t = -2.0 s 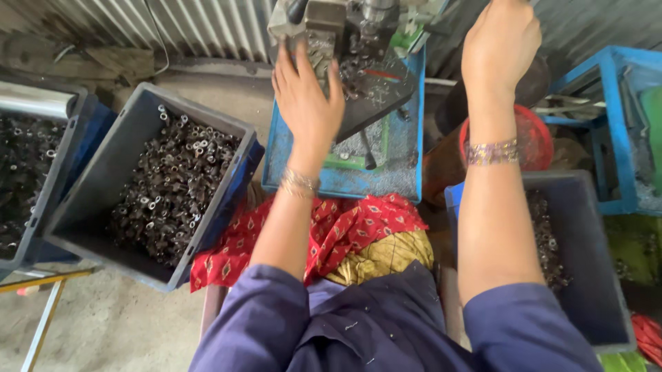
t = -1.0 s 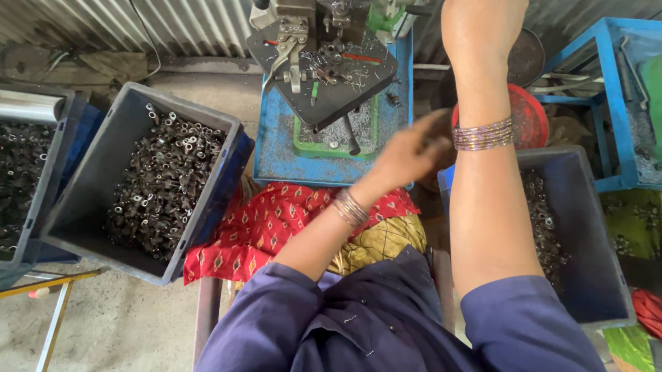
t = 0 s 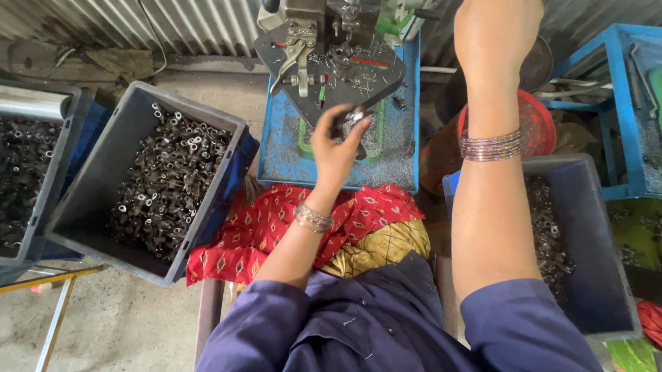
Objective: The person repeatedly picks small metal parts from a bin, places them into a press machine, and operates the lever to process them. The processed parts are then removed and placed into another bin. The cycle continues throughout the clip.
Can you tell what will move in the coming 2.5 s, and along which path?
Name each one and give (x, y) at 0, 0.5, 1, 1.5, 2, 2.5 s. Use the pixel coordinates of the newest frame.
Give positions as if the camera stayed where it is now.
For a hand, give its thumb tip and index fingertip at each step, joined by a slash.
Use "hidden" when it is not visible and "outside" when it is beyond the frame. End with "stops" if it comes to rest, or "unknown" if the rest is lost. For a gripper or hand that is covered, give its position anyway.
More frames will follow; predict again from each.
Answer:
metal toggle clamp: (297, 58) (297, 58) (297, 58) (349, 70) (356, 86) (349, 99)
press feed lever: hidden hidden hidden outside (533, 23) (524, 43)
small dark metal part: (350, 120) (357, 49) (388, 77) stops
left hand: (363, 122)/(350, 107) (346, 39)/(332, 22) (357, 70)/(346, 44) (333, 12)/outside (334, 27)/(316, 9) (324, 37)/(309, 24)
right hand: outside/(480, 8) outside (512, 4)/(511, 6) outside/(531, 0) (517, 17)/(522, 20) (511, 31)/(514, 38)

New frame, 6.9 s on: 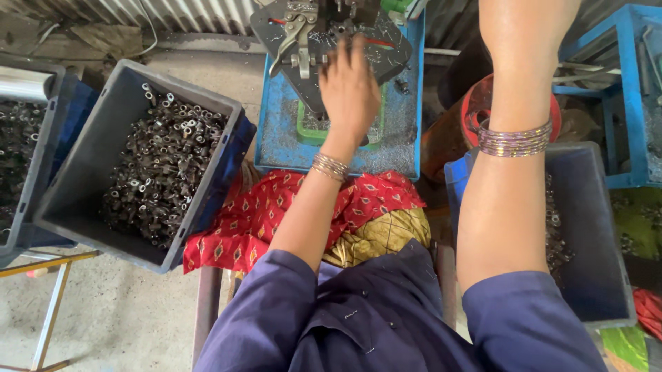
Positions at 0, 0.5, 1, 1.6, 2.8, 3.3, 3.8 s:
metal toggle clamp: (297, 37) (297, 37) (297, 37) (297, 37) (342, 39) stops
left hand: (371, 74)/(361, 40) (361, 74)/(349, 61) (344, 17)/(342, 8) (348, 13)/(364, 6) outside outside outside

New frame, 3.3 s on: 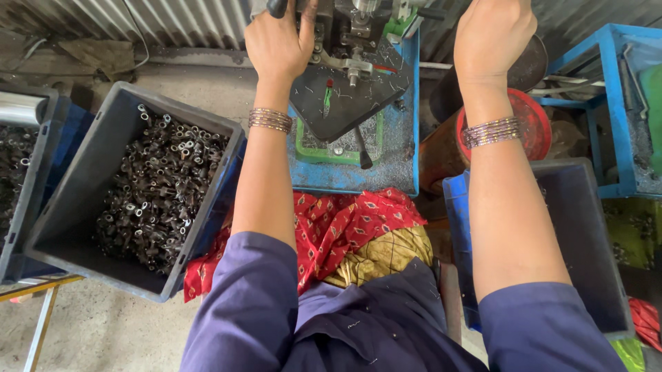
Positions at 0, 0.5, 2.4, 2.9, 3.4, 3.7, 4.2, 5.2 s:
metal toggle clamp: (335, 63) (336, 65) (341, 73) (313, 49) (304, 58) stops
small dark metal part: (357, 48) (357, 48) (357, 48) (357, 48) (365, 56) (485, 145) hidden hidden
left hand: (313, 2)/(296, 2) (312, 4)/(296, 12) (320, 12)/(300, 6) (320, 48)/(297, 24) (344, 43)/(363, 33) (479, 142)/(482, 112) (348, 82)/(351, 51) (354, 30)/(332, 25)
right hand: outside/(487, 4) (489, 2)/(489, 7) outside (517, 0)/(523, 1) outside outside/(523, 1) outside/(516, 10) outside/(515, 5)

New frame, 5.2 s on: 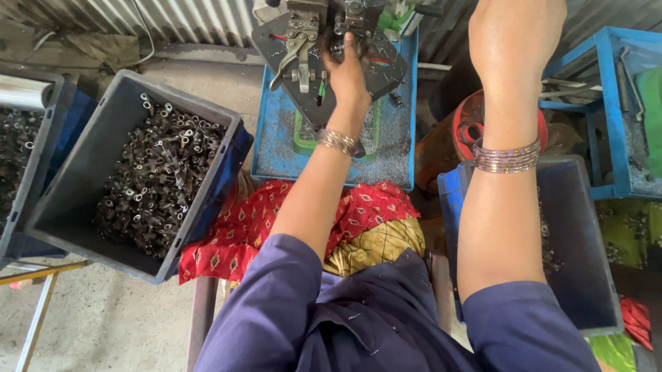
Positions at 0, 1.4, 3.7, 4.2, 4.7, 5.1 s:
metal toggle clamp: (298, 52) (338, 56) (338, 66) (335, 68) (334, 67) (298, 53)
left hand: (347, 28)/(327, 23) outside outside (312, 1)/outside (316, 5)/outside (339, 52)/(332, 34)

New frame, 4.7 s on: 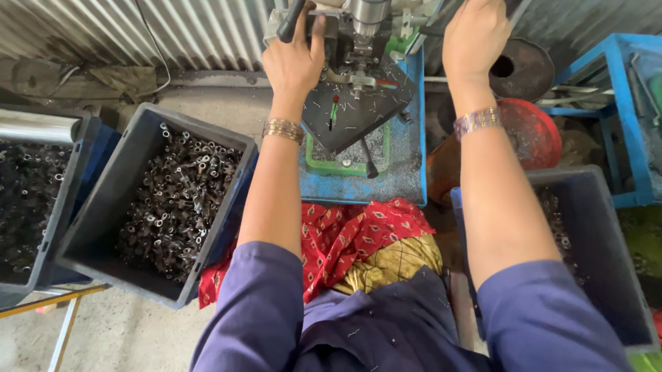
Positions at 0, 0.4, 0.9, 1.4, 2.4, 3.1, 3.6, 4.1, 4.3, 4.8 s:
metal toggle clamp: (341, 77) (306, 66) (306, 66) (306, 66) (306, 66) (304, 54) (326, 60) (345, 66) stops
left hand: (321, 21)/(306, 4) (345, 63)/(337, 46) (363, 67)/(348, 58) (388, 87)/(376, 62) (344, 46)/(344, 39) (353, 40)/(345, 33) unknown

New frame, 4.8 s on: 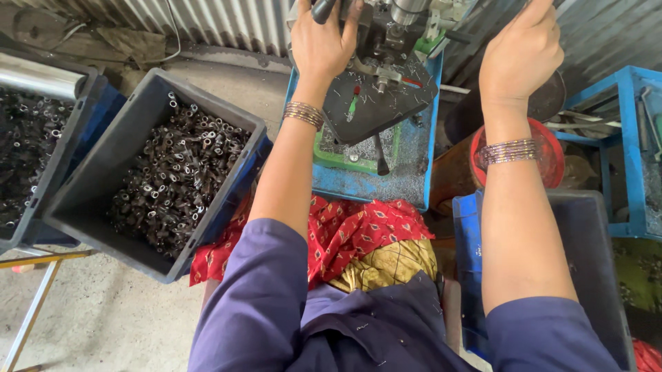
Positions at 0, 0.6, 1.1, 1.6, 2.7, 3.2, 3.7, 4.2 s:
metal toggle clamp: (367, 69) (368, 71) (370, 71) (370, 72) (375, 75) (348, 59) (341, 70) (341, 70)
press feed lever: (530, 17) (526, 21) (525, 18) (524, 22) (523, 3) (572, 11) hidden hidden
small dark metal part: (391, 58) (391, 58) (391, 58) (391, 58) (391, 58) (391, 58) (393, 62) (400, 96)
left hand: (358, 3)/outside (356, 5)/outside (355, 6)/outside (355, 5)/outside (363, 10)/(348, 9) (356, 29)/(335, 17) (397, 58)/(380, 47) (393, 100)/(379, 75)
right hand: (526, 18)/(542, 2) (523, 16)/(531, 14) (523, 10)/(533, 2) (522, 10)/(530, 9) outside (565, 21)/(576, 18) (549, 16)/(552, 30) (540, 21)/(539, 32)

